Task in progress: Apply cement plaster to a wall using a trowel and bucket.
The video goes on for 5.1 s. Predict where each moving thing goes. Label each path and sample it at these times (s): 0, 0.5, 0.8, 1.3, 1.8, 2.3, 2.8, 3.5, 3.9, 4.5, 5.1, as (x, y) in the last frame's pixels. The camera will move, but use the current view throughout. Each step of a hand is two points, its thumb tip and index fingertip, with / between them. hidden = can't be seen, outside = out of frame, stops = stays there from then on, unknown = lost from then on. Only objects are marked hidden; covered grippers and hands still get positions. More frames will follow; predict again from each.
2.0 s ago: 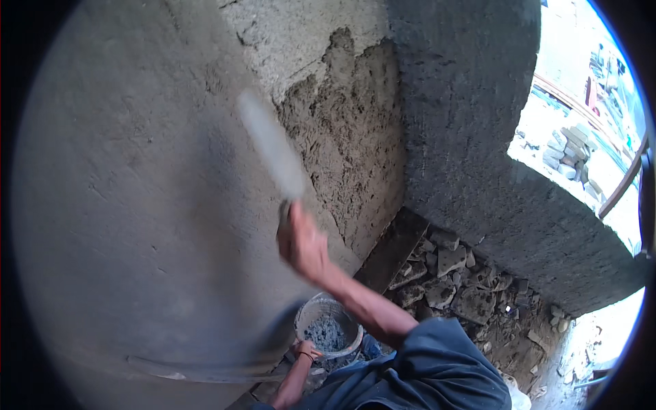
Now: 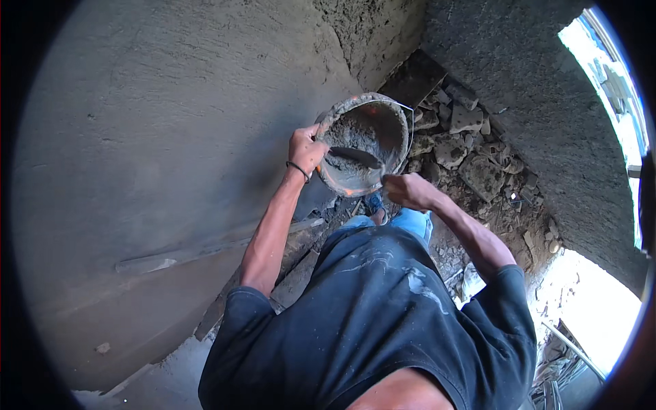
orange mortar bucket: (362, 145) (359, 149) (347, 146) (338, 181) (338, 175) (354, 134) (356, 139) (333, 173) (323, 184) (338, 143) (366, 151)
wooden-handled steel trowel: (363, 160) (363, 176) (434, 112) (642, 223) (300, 91) (383, 145) (348, 158) (638, 250) outside (424, 107) (374, 161)
left hand: (324, 143)/(330, 125) (321, 149)/(326, 132) (316, 161)/(316, 150) (317, 188)/(315, 185) (312, 178)/(310, 174) (321, 133)/(325, 113) (316, 138)/(326, 118) (304, 178)/(307, 164) (291, 195)/(295, 193) (304, 154)/(308, 135) (330, 139)/(339, 118)
right hand: (392, 195)/(388, 182) (384, 191)/(378, 190) (449, 156)/(436, 139) (628, 171)/(625, 174) (337, 145)/(336, 111) (393, 168)/(399, 169) (363, 169)/(360, 174) (617, 222)/(624, 210) (293, 60)/(298, 25) (406, 153)/(415, 133) (389, 189)/(391, 184)

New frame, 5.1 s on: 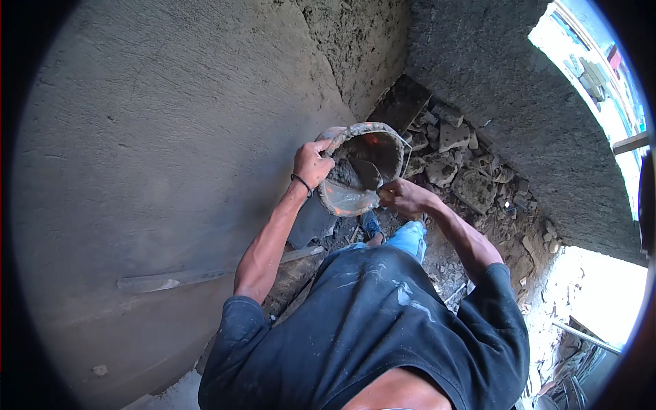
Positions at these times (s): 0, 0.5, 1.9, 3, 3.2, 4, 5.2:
orange mortar bucket: (361, 168) (357, 169) (334, 178) (376, 125) (385, 130) (361, 130) (325, 170)
wooden-handled steel trowel: (369, 177) (349, 181) (508, 112) (434, 201) (428, 198) (445, 185) (316, 72)
left hand: (326, 160)/(334, 139) (319, 169)/(326, 151) (308, 181)/(308, 165) (336, 88)/(340, 69) (350, 91)/(353, 73) (329, 113)/(327, 103) (300, 175)/(299, 172)
right hand: (385, 202)/(387, 198) (368, 205)/(369, 199) (501, 161)/(496, 143) (454, 225)/(450, 226) (447, 223)/(446, 224) (466, 226)/(453, 211) (345, 131)/(345, 94)

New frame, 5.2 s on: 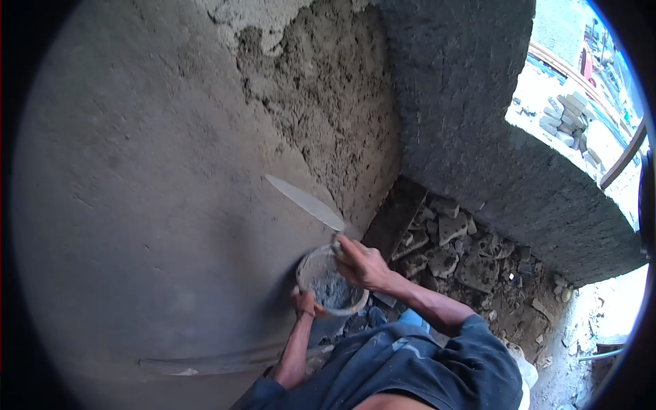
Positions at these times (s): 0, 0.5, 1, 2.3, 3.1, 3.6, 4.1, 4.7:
orange mortar bucket: (331, 281) (343, 254) (366, 271) (341, 286) (357, 254) (377, 243) (387, 249) (365, 231)
wooden-handled steel trowel: (316, 210) (384, 252) (369, 285) (635, 253) (401, 224) (397, 219) (387, 259) (388, 247)
left hand: (308, 286)/(308, 283) (318, 250)/(315, 249) (347, 248)/(343, 247) (321, 292)/(316, 291) (322, 252)/(323, 251) (348, 229)/(345, 229) (354, 229)/(346, 229) (321, 236)/(311, 236)
right hand: (343, 260)/(341, 231) (408, 281)/(411, 275) (381, 307)/(382, 306) (621, 221)/(620, 223) (429, 261)/(424, 235) (421, 255)/(419, 233) (404, 289)/(405, 283) (418, 272)/(402, 270)

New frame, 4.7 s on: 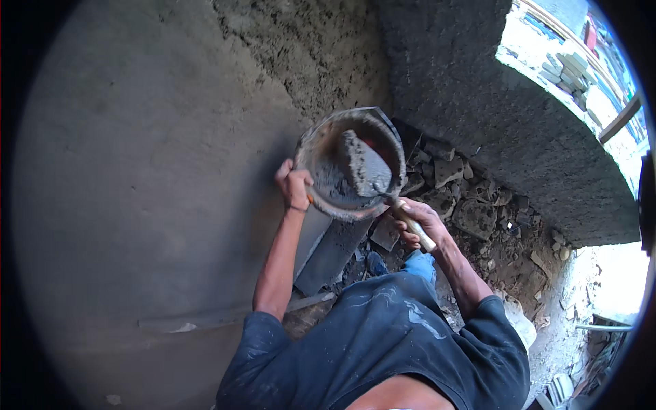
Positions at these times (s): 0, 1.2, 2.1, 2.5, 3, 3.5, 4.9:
orange mortar bucket: (350, 164) (331, 218) (354, 180) (369, 178) (341, 199) (308, 268) (340, 209)
wooden-handled steel trowel: (373, 176) (296, 141) (367, 187) (365, 198) (369, 202) (544, 199) (384, 150)
left hand: (305, 173)/(295, 173) (308, 225)/(308, 228) (329, 160)/(328, 157) (348, 158)/(338, 152) (314, 219)/(307, 212) (295, 264)/(289, 264) (314, 211)/(310, 209)
right hand: (407, 202)/(390, 201) (336, 177)/(328, 146) (387, 202)/(390, 200) (389, 207)/(388, 215) (392, 227)/(379, 225) (531, 220)/(534, 208) (401, 204)/(402, 181)

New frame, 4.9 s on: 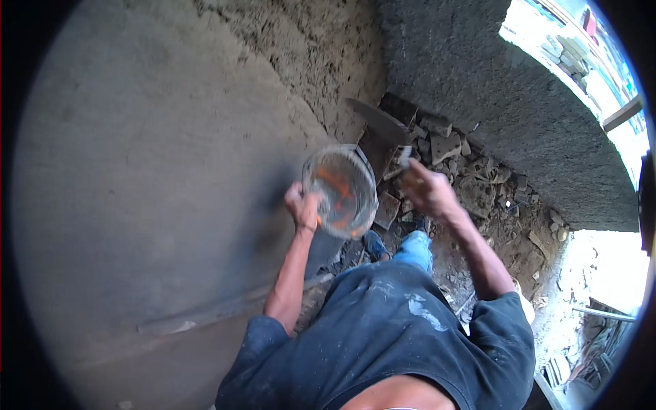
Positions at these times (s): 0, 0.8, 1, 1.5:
orange mortar bucket: (339, 192) (360, 154) (361, 155) (353, 149)
wooden-handled steel trowel: (386, 129) (362, 137) (351, 136) (417, 131)
left hand: (311, 193)/(307, 193) (303, 155)/(289, 154) (312, 148)/(298, 143) (306, 140)/(293, 139)
right hand: (406, 187)/(406, 163) (407, 176)/(404, 157) (409, 164)/(396, 139) (441, 196)/(442, 169)

